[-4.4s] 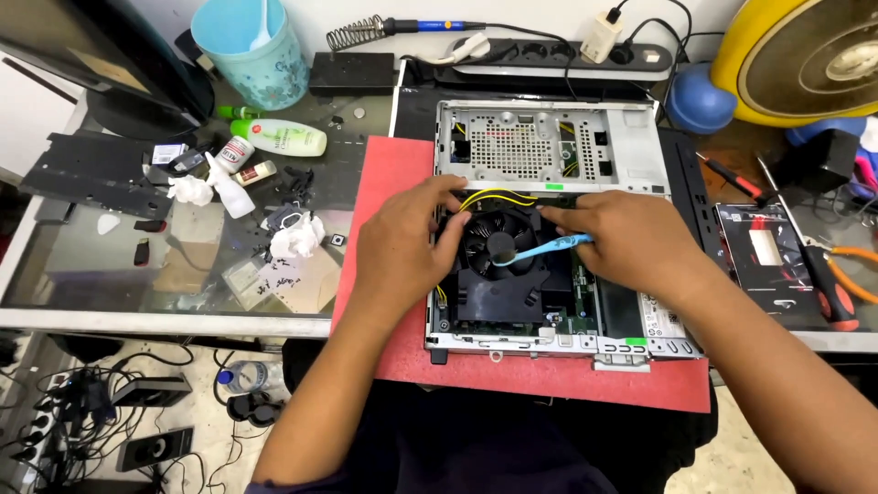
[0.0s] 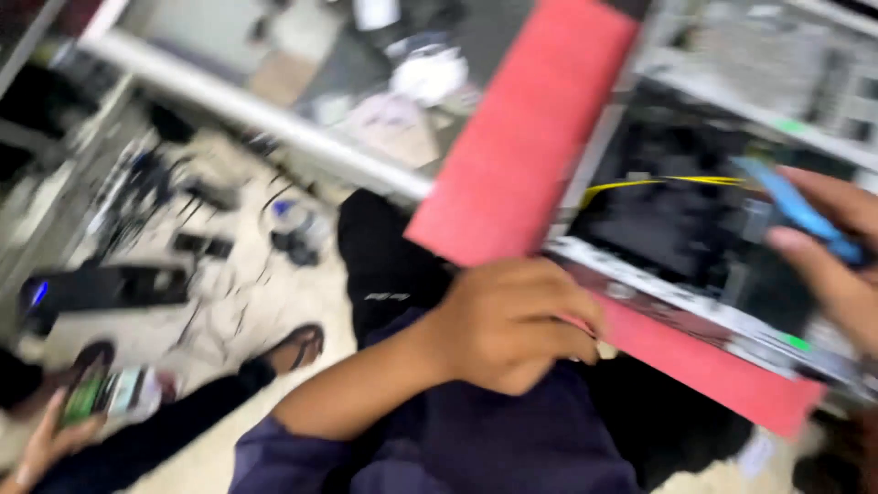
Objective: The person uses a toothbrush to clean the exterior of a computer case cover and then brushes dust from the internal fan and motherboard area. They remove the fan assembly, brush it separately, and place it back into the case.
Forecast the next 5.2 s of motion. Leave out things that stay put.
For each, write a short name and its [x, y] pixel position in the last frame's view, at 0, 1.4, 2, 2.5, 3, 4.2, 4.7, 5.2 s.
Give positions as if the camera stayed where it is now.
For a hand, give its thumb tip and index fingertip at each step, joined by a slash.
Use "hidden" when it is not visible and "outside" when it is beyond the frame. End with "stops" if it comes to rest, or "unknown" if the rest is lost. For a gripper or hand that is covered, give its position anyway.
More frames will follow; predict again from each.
blue toothbrush: [803, 213] [822, 227] [825, 204] [835, 187] [834, 261] [798, 171] [771, 196] [757, 211]
yellow and black power cable: [672, 180] [716, 86] [712, 87] [703, 87] [700, 86] [732, 202] [698, 212] [686, 229]
left hand: [559, 325]/[590, 355] [661, 101]/[715, 79] [665, 100]/[704, 86] [683, 110]/[684, 91] [695, 118]/[682, 96] [708, 258]/[778, 188] [662, 208]/[693, 157] [633, 207]/[691, 162]
right hand: [776, 236]/[780, 178] [854, 252]/[855, 225] [849, 233]/[849, 206] [840, 228]/[867, 186] [856, 304]/[856, 263] [785, 195]/[759, 174] [774, 224]/[766, 228] [750, 240]/[736, 226]

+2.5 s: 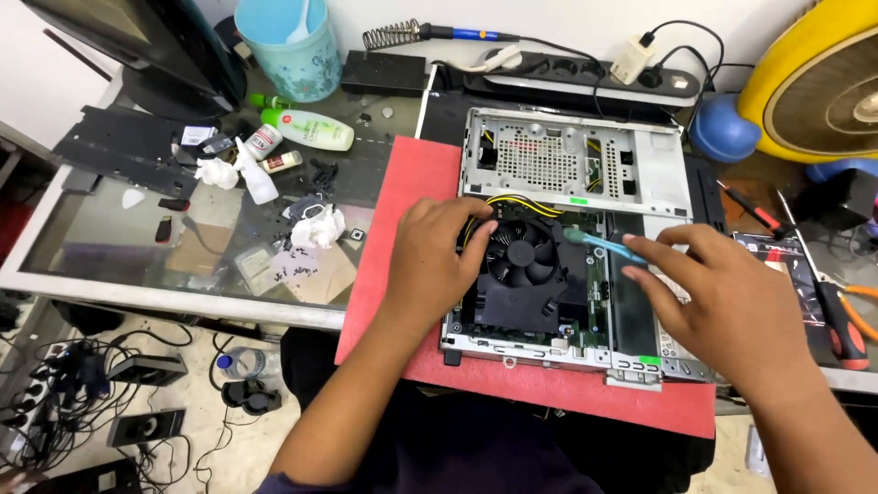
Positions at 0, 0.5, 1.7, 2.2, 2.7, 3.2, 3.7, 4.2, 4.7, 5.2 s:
blue toothbrush: [615, 247] [634, 302] [580, 248] [580, 264] [574, 280] [575, 283] [601, 330] [647, 310] [642, 297] [565, 313]
yellow and black power cable: [508, 199] [506, 199] [553, 280] [544, 288] [540, 304] [542, 301] [550, 311] [557, 311] [551, 308] [543, 316]
left hand: [491, 227]/[487, 214] [501, 230]/[489, 216] [542, 336]/[557, 275] [496, 308]/[502, 265] [480, 311]/[501, 270] [465, 309]/[487, 268] [451, 293]/[452, 263] [473, 318]/[478, 272] [458, 303]/[487, 266] [465, 315]/[478, 278]
right hand: [632, 274]/[631, 242] [662, 330]/[646, 300] [581, 267]/[558, 257] [591, 285]/[590, 287] [578, 304]/[567, 295] [575, 309]/[566, 296] [613, 342]/[579, 302] [640, 310]/[614, 272] [626, 324]/[616, 283] [592, 319]/[582, 312]

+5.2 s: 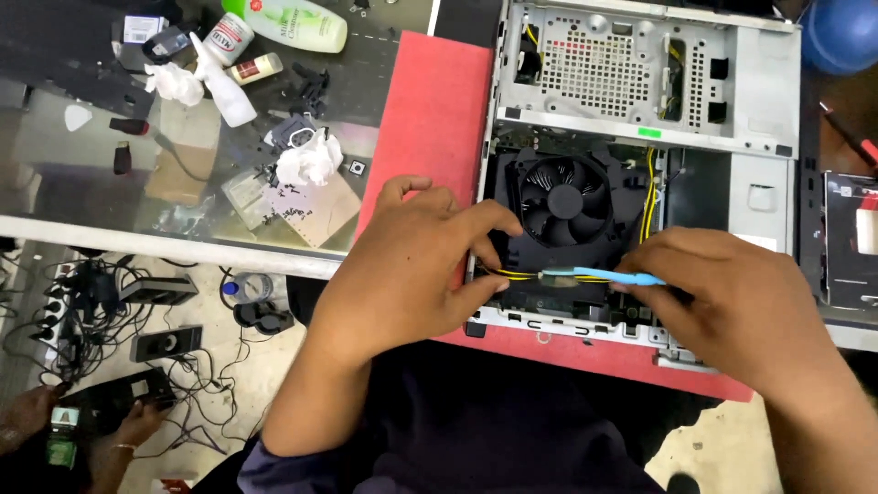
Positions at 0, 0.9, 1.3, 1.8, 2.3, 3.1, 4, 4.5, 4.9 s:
blue toothbrush: [610, 276] [648, 233] [657, 167] [628, 191] [605, 181] [621, 204] [603, 192] [612, 195] [597, 213]
black plastic fan shroud: [562, 254] [562, 254] [562, 254] [562, 254] [562, 254] [562, 254] [583, 240] [590, 232] [584, 239]
yellow and black power cable: [583, 279] [594, 197] [632, 195] [605, 173] [629, 190] stops
left hand: [495, 284]/[514, 241] [524, 221]/[536, 185] [541, 205]/[579, 195] [543, 206]/[572, 206] [567, 313]/[554, 216] [543, 300]/[554, 226] [550, 294]/[576, 232] [570, 290]/[592, 241] [570, 285]/[586, 243]
right hand: [643, 285]/[631, 276] [690, 230]/[656, 220] [698, 178]/[662, 154] [672, 195]/[645, 172] [644, 192]/[638, 176] [692, 187]/[661, 185] [656, 179]/[655, 183] [633, 248]/[657, 178] [625, 277]/[640, 167]

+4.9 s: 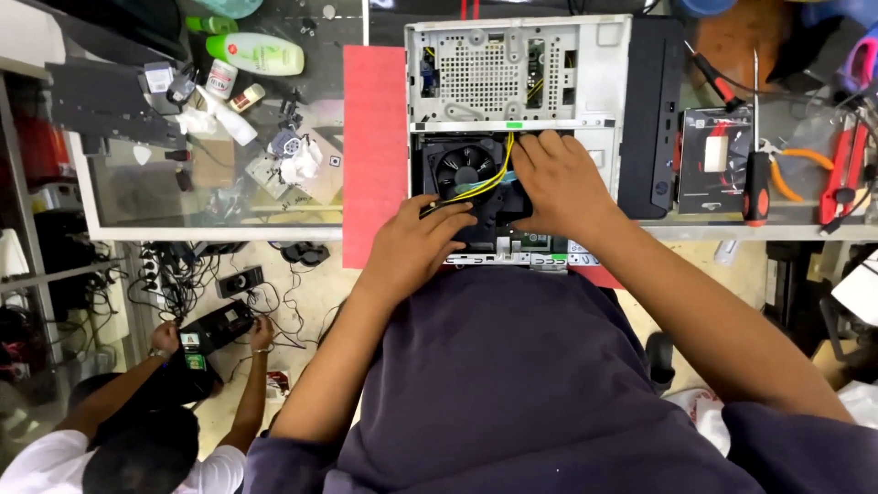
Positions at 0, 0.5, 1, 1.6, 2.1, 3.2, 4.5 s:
blue toothbrush: [494, 181] [494, 183] [494, 180] [495, 183] [495, 186] [510, 230] [501, 227]
black plastic fan shroud: [477, 206] [479, 207] [480, 208] [472, 210] [472, 211] [463, 215] [463, 215]
left hand: [463, 240]/[469, 215] [464, 241]/[463, 229] [454, 239]/[445, 230] [431, 168]/[420, 150] [428, 165]/[420, 149] [433, 171]/[426, 148] [430, 166]/[430, 161]
right hand: [519, 219]/[515, 149] [523, 221]/[515, 152] [522, 220]/[514, 149] [521, 221]/[514, 150] [520, 221]/[515, 153] [514, 204]/[511, 199] [512, 196]/[508, 197]

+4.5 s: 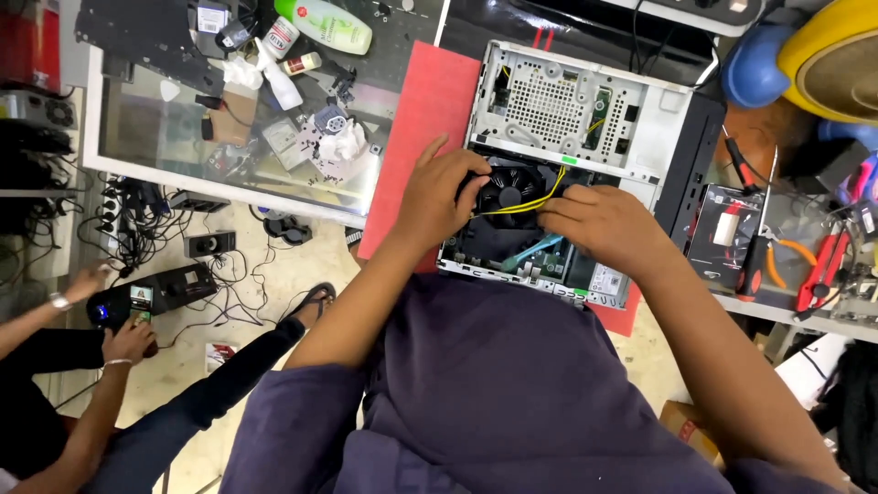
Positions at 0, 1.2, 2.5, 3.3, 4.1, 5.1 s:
blue toothbrush: [535, 248] [511, 234] [555, 182] [529, 195] [545, 191] [708, 162]
black plastic fan shroud: [503, 229] [504, 230] [509, 235] [511, 226] [509, 229] [616, 200]
yellow and black power cable: [524, 207] [511, 177] [499, 156] [498, 153] [492, 150] [529, 217]
left hand: [485, 175]/[488, 170] [471, 193]/[466, 185] [473, 176]/[494, 154] [471, 171]/[482, 141] [469, 163]/[470, 139] unknown
right hand: [553, 221]/[548, 221] [505, 263]/[529, 226] [544, 193]/[562, 177] [538, 188]/[551, 176] [547, 187]/[559, 169] [685, 168]/[709, 155]

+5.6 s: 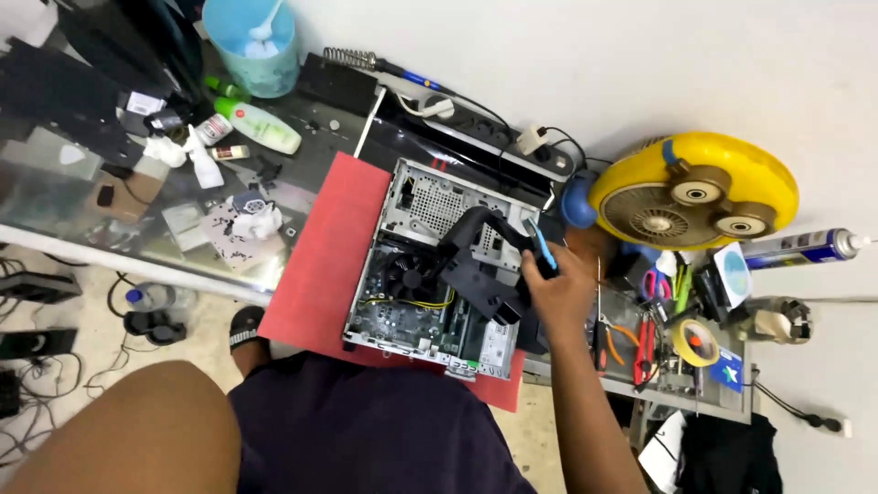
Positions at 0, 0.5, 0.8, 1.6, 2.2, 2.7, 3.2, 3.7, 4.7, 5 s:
blue toothbrush: [543, 246] [567, 255] [582, 275] [542, 270] hidden hidden [633, 253] [541, 290] [535, 229] [540, 245]
black plastic fan shroud: [483, 268] [505, 270] [521, 287] [485, 298] [410, 300] [404, 306] [381, 292] [463, 268] [476, 249] [471, 224]
right hand: [526, 256]/[535, 247] [549, 261]/[560, 259] [565, 279]/[576, 272] [525, 266]/[538, 247] [690, 196]/[736, 194] unknown

